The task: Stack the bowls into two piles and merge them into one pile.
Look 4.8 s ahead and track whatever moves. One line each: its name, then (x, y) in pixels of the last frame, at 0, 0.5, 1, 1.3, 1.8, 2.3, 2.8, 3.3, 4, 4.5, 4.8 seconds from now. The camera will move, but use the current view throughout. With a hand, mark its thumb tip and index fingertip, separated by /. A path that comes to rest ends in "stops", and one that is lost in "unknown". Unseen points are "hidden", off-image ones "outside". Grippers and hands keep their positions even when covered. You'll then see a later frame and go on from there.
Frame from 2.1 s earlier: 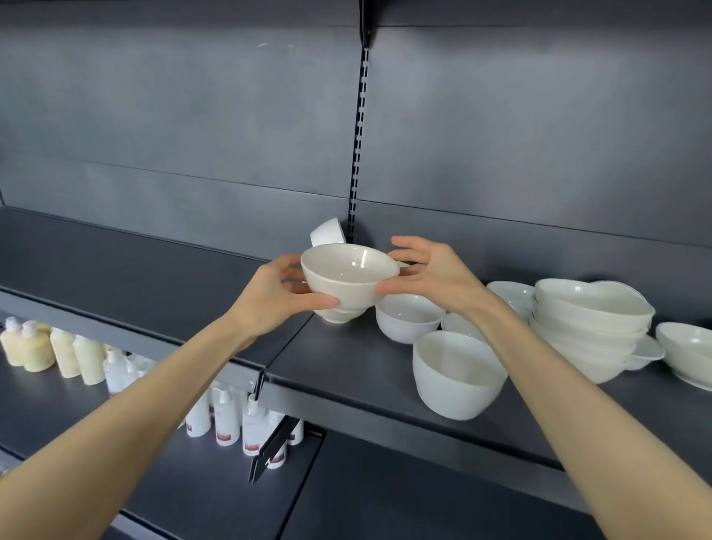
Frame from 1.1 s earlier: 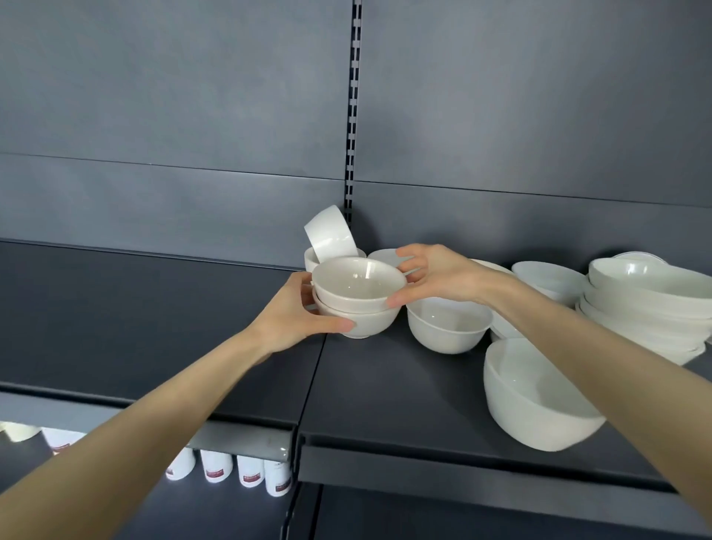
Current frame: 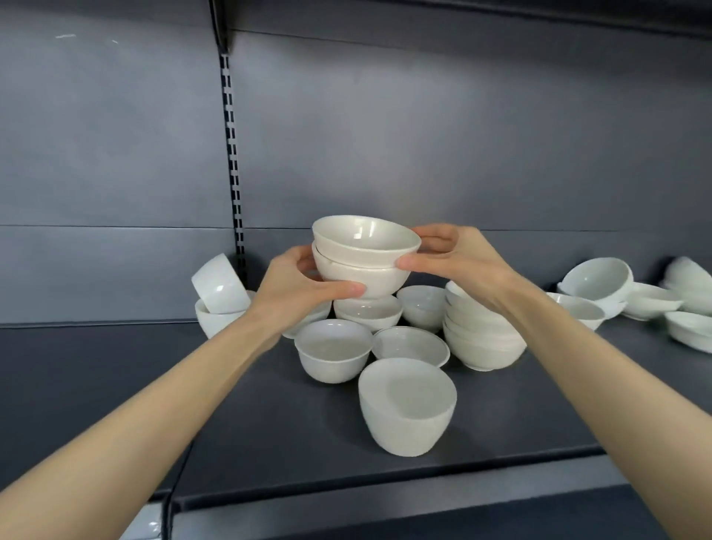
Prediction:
cream ceramic bowl: (365, 241) (499, 229) (497, 252) (496, 268) stops
cream ceramic bowl: (363, 277) (490, 263) (491, 284) (490, 295) stops
left hand: (361, 290)/(331, 251) (508, 273)/(472, 242) (501, 291)/(468, 259) (512, 304)/(469, 278) (511, 305)/(468, 287) (520, 302)/(478, 275) (520, 302)/(481, 272) (511, 292)/(469, 270) (511, 293)/(489, 273) (521, 315)/(506, 309) (585, 342)/(567, 328)
right hand: (400, 267)/(401, 239) (542, 248)/(535, 224) (535, 268)/(531, 247) (526, 284)/(526, 263) (550, 279)/(514, 262) (549, 285)/(523, 265) (530, 287)/(526, 267) (534, 295)/(520, 272) (531, 295)/(520, 274) (571, 318)/(560, 303) (618, 313)/(612, 299)

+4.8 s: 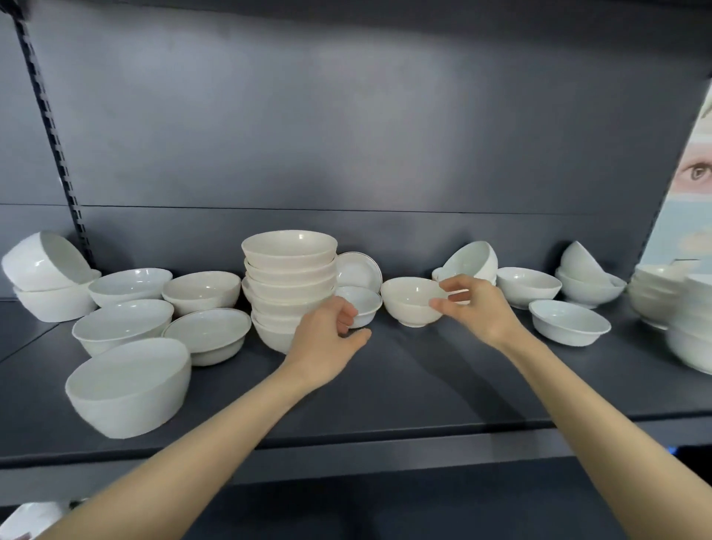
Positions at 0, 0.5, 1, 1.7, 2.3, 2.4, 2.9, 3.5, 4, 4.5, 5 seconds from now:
small cream footed bowl: (413, 301) (424, 298) (431, 292) (525, 276) (689, 233) (710, 229) outside (697, 240) (689, 257) (684, 268) (672, 271)
left hand: (367, 328)/(357, 313) (417, 328)/(389, 291) (427, 316)/(393, 283) (516, 303)/(484, 262) (662, 254)/(627, 223) (681, 250)/(646, 222) (696, 237)/(668, 217) (711, 247)/(671, 239) outside/(675, 255) outside/(668, 269) (699, 276)/(667, 274)
right hand: (429, 298)/(436, 284) (441, 308)/(440, 293) (449, 303)/(451, 294) (554, 290)/(558, 265) outside outside outside outside outside/(711, 248) outside/(711, 260) outside/(711, 264)

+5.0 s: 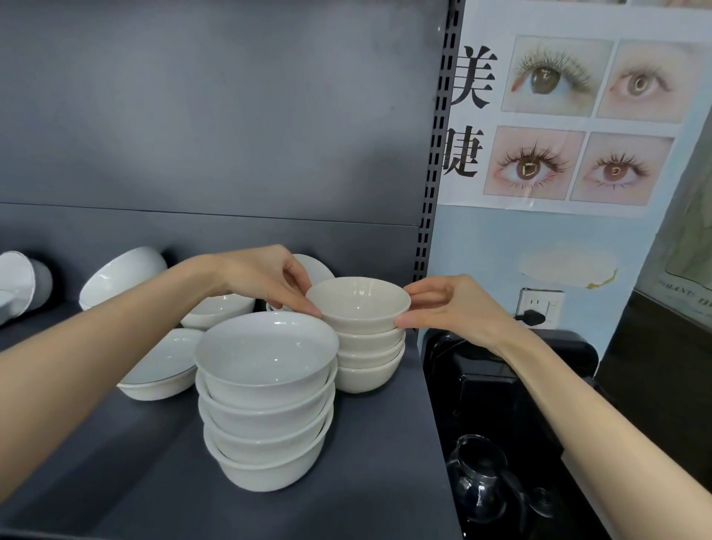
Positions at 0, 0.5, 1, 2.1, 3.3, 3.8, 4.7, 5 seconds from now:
small dark-rimmed white dish: (162, 365) (162, 365) (162, 365) (163, 363) outside outside outside outside
left hand: (322, 317)/(315, 309) (306, 271)/(295, 256) (125, 261)/(124, 226) (90, 398)/(125, 344) outside outside outside outside
right hand: (398, 322)/(397, 299) (372, 276)/(375, 250) (237, 250)/(246, 219) (125, 343)/(188, 313) outside outside outside outside

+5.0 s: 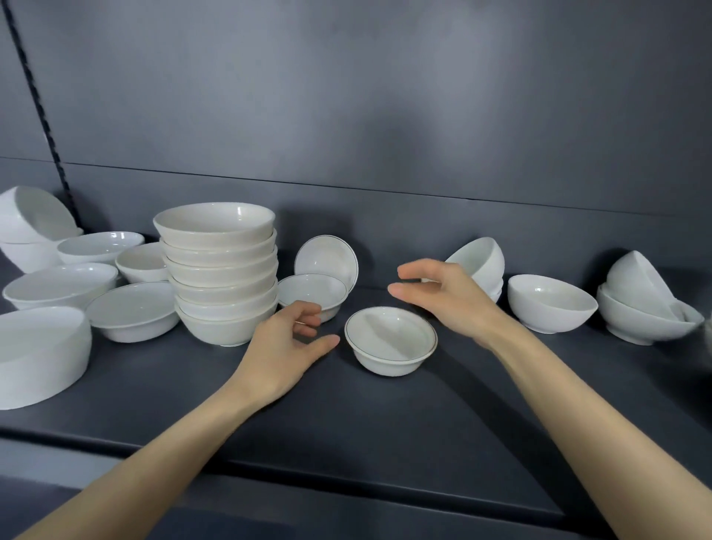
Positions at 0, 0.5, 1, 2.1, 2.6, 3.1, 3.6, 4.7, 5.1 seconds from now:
small dark-rimmed white dish: (390, 340) (390, 340) (390, 340) (390, 340) (390, 340) (390, 340) (390, 361) (369, 325) (368, 325)
small dark-rimmed white dish: (310, 296) (310, 296) (317, 296) (338, 276) (378, 303) (391, 339) (391, 346) (369, 311) (368, 311)
small dark-rimmed white dish: (326, 261) (326, 261) (325, 260) (390, 206) (416, 253) (407, 298) (395, 311) (372, 281) (371, 281)
left hand: (337, 337)/(323, 307) (317, 314)/(296, 289) (312, 313)/(302, 294) (332, 296)/(322, 287) (370, 322)/(359, 311) (381, 342)/(365, 321) (386, 352)/(359, 302) (354, 320)/(341, 272) (358, 319)/(341, 277)
right hand: (389, 287)/(393, 268) (348, 265)/(357, 255) (357, 265)/(366, 275) (428, 217)/(427, 230) (453, 260)/(454, 267) (448, 299)/(445, 305) (431, 313)/(431, 320) (379, 305)/(385, 282) (379, 301)/(386, 282)

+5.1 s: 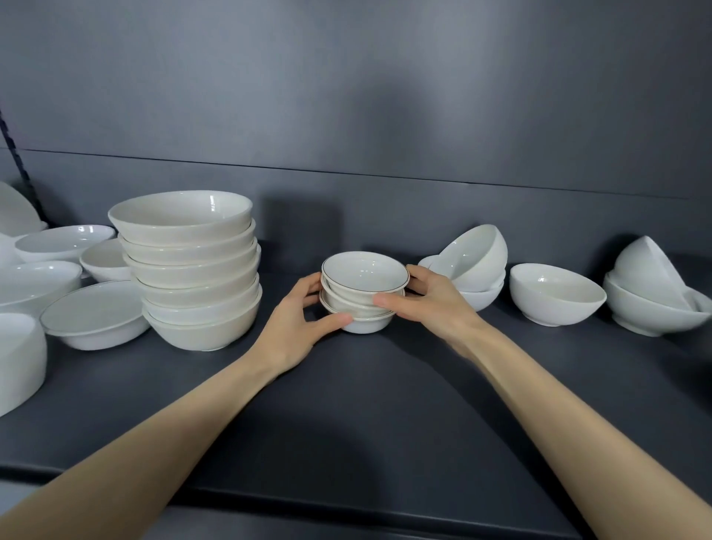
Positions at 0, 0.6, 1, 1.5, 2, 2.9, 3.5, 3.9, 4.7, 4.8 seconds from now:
left hand: (350, 318)/(331, 272) (356, 315)/(344, 272) (356, 313)/(349, 270) (346, 301)/(330, 261) (347, 305)/(321, 262) (343, 302)/(340, 270) (336, 320)/(331, 291) (315, 312)/(303, 272) outside outside
right hand: (373, 298)/(380, 276) (378, 305)/(391, 264) (378, 278)/(402, 252) (386, 273)/(404, 258) (380, 285)/(395, 264) (384, 288)/(387, 276) (386, 289)/(389, 283) (415, 303)/(417, 273) outside/(27, 320) outside

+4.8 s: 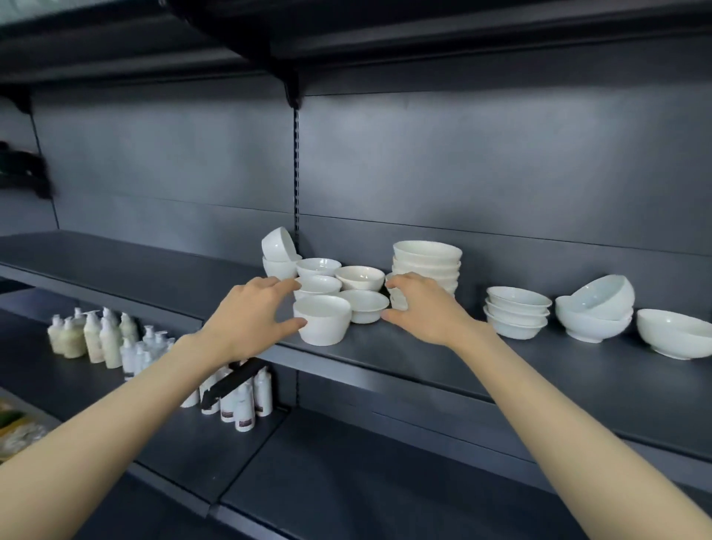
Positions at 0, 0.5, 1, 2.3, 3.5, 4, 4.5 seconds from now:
bluish-white footed bowl: (318, 267) (318, 267) (318, 267) (316, 267) (331, 245) (329, 226) (361, 195)
left hand: (307, 313)/(302, 277) (269, 293)/(271, 264) (270, 269)/(270, 248) (303, 261)/(300, 275) (305, 238)/(305, 243) (298, 224)/(307, 212) (328, 204)/(335, 179)
right hand: (383, 309)/(386, 289) (328, 286)/(338, 266) (310, 263)/(319, 251) (335, 262)/(345, 261) (329, 242)/(347, 230) (323, 224)/(329, 212) (349, 189)/(355, 181)

